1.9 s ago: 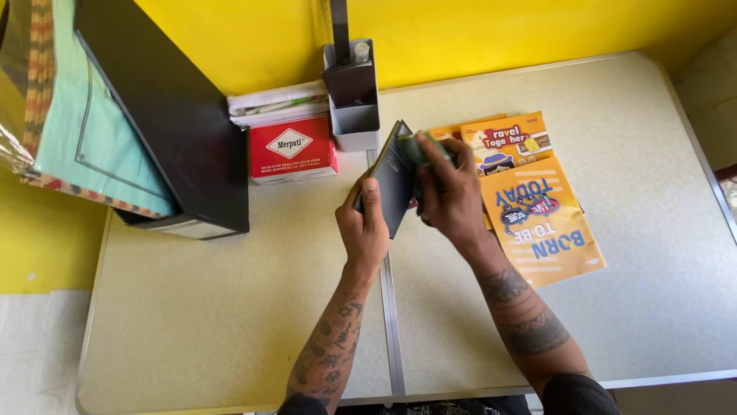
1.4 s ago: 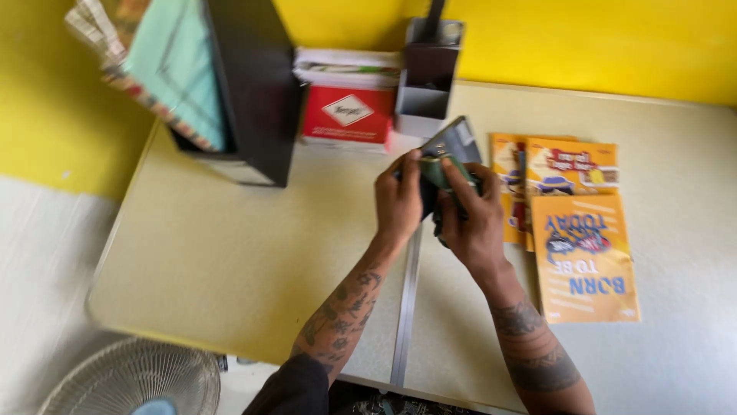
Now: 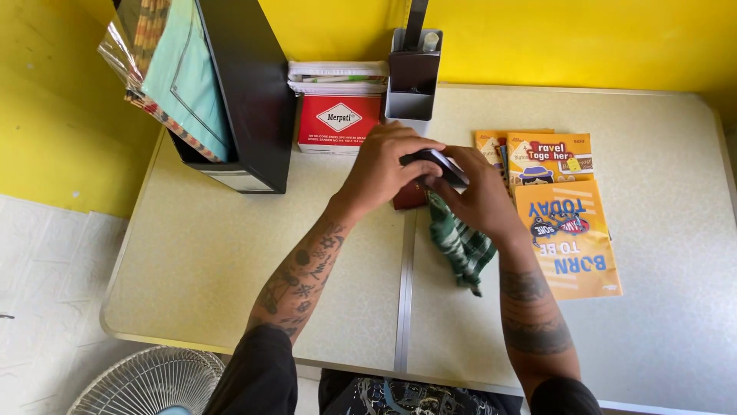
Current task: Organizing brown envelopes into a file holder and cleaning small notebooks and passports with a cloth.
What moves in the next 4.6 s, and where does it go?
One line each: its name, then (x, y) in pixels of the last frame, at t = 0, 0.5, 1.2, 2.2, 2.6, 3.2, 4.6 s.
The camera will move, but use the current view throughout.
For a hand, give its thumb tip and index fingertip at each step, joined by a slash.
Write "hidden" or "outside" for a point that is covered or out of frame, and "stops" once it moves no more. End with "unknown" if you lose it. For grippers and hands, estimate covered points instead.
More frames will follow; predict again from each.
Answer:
black pocket notebook: (435, 167) (421, 91) (417, 77) (413, 62) stops
maroon pocket notebook: (410, 195) (410, 195) (410, 195) (410, 195) (410, 195) (427, 179) (437, 124)
green plaid cloth: (458, 240) (446, 232) (446, 232) (446, 232) (446, 232) (455, 245) (450, 166)
left hand: (441, 172)/(441, 148) (395, 94)/(395, 81) (395, 80)/(393, 72) (379, 82)/(395, 30) (389, 92)/(401, 34) (406, 189)/(395, 165) (420, 141)/(444, 124)
right hand: (433, 183)/(443, 146) (431, 95)/(436, 81) (431, 79)/(429, 67) (430, 83)/(441, 25) (437, 95)/(451, 35) (416, 249)/(468, 179) (443, 159)/(458, 123)

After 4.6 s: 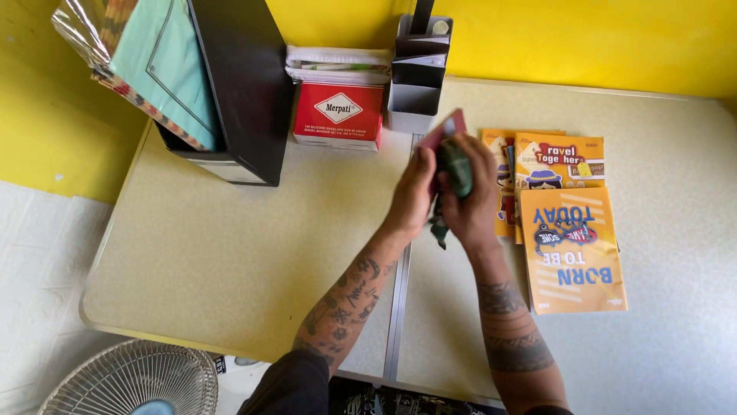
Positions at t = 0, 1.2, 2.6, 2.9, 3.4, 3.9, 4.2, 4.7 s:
maroon pocket notebook: (442, 141) (431, 153) (446, 156) (411, 153) (436, 177) (427, 166) (438, 167) (414, 155)
green plaid cloth: (453, 179) (497, 192) (466, 190) (431, 211) (456, 195) (445, 201) (456, 199) (431, 209)
left hand: (423, 154)/(447, 136) (400, 158)/(419, 133) (440, 177)/(443, 156) (401, 155)/(404, 135) (429, 171)/(432, 155) (412, 164)/(418, 145) (427, 167)/(431, 146) (395, 154)/(401, 134)
right hand: (446, 172)/(462, 136) (516, 150)/(479, 154) (461, 178)/(469, 156) (423, 208)/(432, 174) (450, 186)/(460, 154) (433, 201)/(443, 166) (452, 187)/(464, 159) (419, 206)/(429, 172)

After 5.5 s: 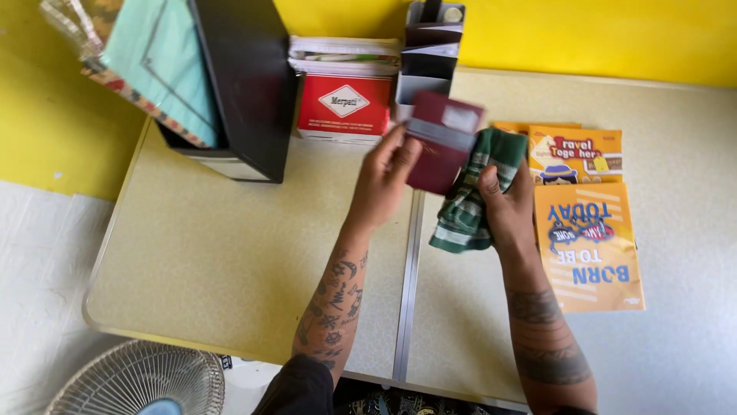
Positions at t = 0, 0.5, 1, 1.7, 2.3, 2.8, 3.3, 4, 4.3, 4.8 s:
maroon pocket notebook: (439, 143) (494, 181) (462, 162) (452, 175) (447, 184) (454, 190) (445, 184) (446, 177) (448, 185) (436, 184)
green plaid cloth: (480, 188) (607, 189) (581, 199) (476, 203) (478, 201) (506, 187) (469, 204) (462, 202) (486, 188) (454, 200)
left hand: (414, 141)/(422, 121) (479, 177)/(479, 153) (444, 154)/(452, 143) (441, 165)/(445, 163) (440, 166)/(442, 163) (447, 172)/(451, 168) (441, 169)/(445, 167) (442, 166)/(449, 162) (446, 167)/(449, 174) (436, 169)/(441, 174)
right hand: (485, 163)/(486, 150) (516, 159)/(517, 150) (463, 189)/(472, 163) (459, 192)/(463, 175) (482, 175)/(482, 166) (502, 166)/(507, 159) (457, 190)/(461, 175) (454, 191)/(457, 180) (484, 169)/(493, 170) (450, 191)/(457, 176)

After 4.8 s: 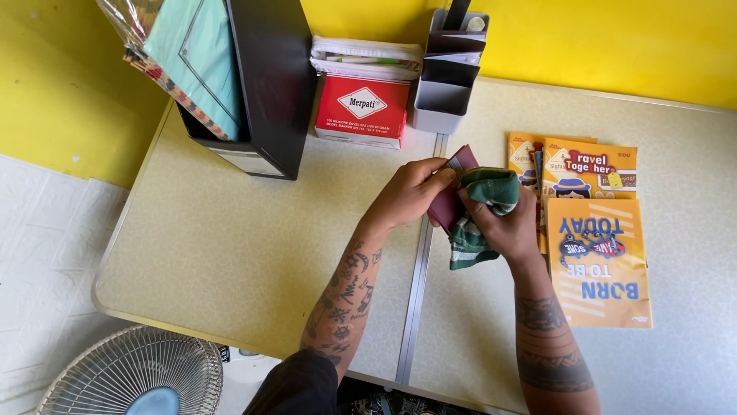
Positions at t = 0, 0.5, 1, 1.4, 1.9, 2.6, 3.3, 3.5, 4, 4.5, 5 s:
maroon pocket notebook: (453, 188) (471, 179) (466, 193) (461, 182) (467, 180) (448, 91) (435, 94) (447, 110) stops
green plaid cloth: (484, 207) (541, 214) (529, 232) (529, 232) (529, 232) (529, 232) (529, 232) (529, 232) (577, 213) (533, 239) (538, 257)
orange Born To Be notebook: (598, 262) (598, 262) (598, 262) (598, 262) (598, 262) (598, 262) (598, 262) (598, 262) (599, 264) (701, 273) (566, 215)
left hand: (451, 172)/(455, 177) (451, 159)/(460, 161) (464, 194)/(466, 155) (440, 178)/(445, 150) (443, 177)/(441, 152) (423, 85)/(425, 75) (422, 107)/(407, 75) (427, 129)/(411, 98) (540, 201)/(533, 165) (560, 210)/(541, 170) (514, 177)/(521, 176)
right hand: (465, 196)/(472, 181) (487, 198)/(525, 152) (467, 211)/(478, 156) (507, 193)/(515, 155) (481, 179)/(479, 171) (454, 94)/(461, 83) (441, 103)/(465, 80) (439, 120)/(475, 99) (587, 238)/(645, 234) (735, 254)/(730, 253) (593, 186)/(592, 192)

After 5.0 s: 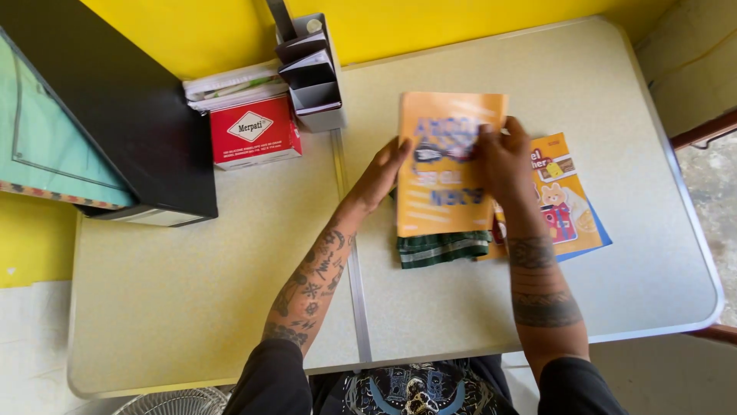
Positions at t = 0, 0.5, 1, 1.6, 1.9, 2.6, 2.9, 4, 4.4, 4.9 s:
green plaid cloth: (438, 234) (438, 234) (438, 234) (438, 234) (438, 234) (438, 234) (424, 193) (314, 187) (261, 214) (325, 245)
orange Born To Be notebook: (449, 164) (405, 151) (520, 176) (507, 173) (472, 175) stops
orange Born To Be notebook: hidden hidden hidden (716, 126) (658, 134) (535, 191) stops
blue Skate All Day notebook: (590, 237) (590, 237) (655, 246) (730, 148) (630, 124) (319, 159) (302, 186) (290, 205) (314, 211) (315, 206)
orange Travel Together notebook: (550, 196) (529, 187) (577, 223) (475, 140) stops
left hand: (407, 143)/(421, 138) (385, 146)/(384, 130) (497, 162)/(496, 151) (499, 163)/(475, 125) (531, 131)/(532, 112) (292, 152)/(291, 139) (280, 174)/(282, 162) (281, 200)/(338, 174) (289, 192)/(275, 172) (293, 197)/(277, 176)
right hand: (486, 124)/(487, 130) (569, 172)/(579, 168) (568, 195)/(564, 196) (707, 175)/(731, 167) (652, 159)/(650, 157) (442, 201)/(470, 158) (400, 191)/(417, 154) (337, 178)/(342, 147) (303, 205)/(273, 180) (345, 260)/(311, 261)

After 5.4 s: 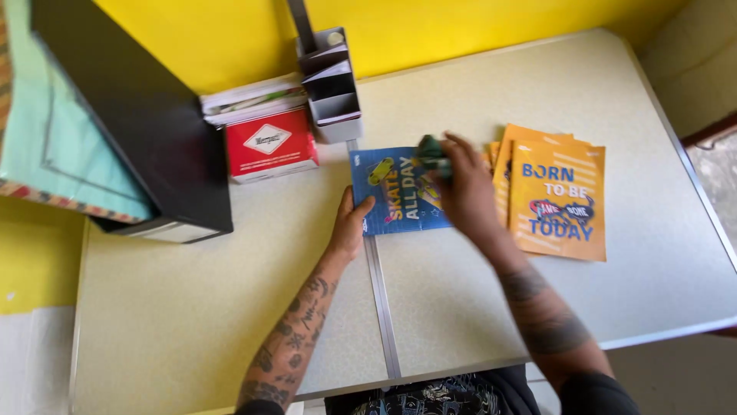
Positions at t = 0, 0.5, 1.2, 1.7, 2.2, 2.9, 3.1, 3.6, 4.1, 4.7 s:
green plaid cloth: (438, 158) (409, 190) (383, 192) (412, 146) (405, 190) (415, 194) (421, 192) (417, 177) (420, 158) (413, 189)
blue Skate All Day notebook: (403, 189) (405, 180) (406, 173) (402, 191) (408, 187) (419, 189) (419, 189) (412, 193) stops
left hand: (368, 197)/(369, 182) (364, 195)/(368, 178) (349, 198)/(373, 189) (363, 197)/(364, 187) (365, 225)/(382, 186) (376, 192)/(376, 181) (378, 192)/(376, 179) (370, 194)/(371, 181) stops
right hand: (434, 176)/(437, 142) (384, 186)/(385, 154) (362, 184)/(377, 175) (378, 132)/(393, 124) (374, 187)/(382, 168) (387, 191)/(394, 171) (388, 187)/(396, 167) (387, 168)/(400, 149) (389, 143)/(403, 126) (384, 179)/(395, 159)

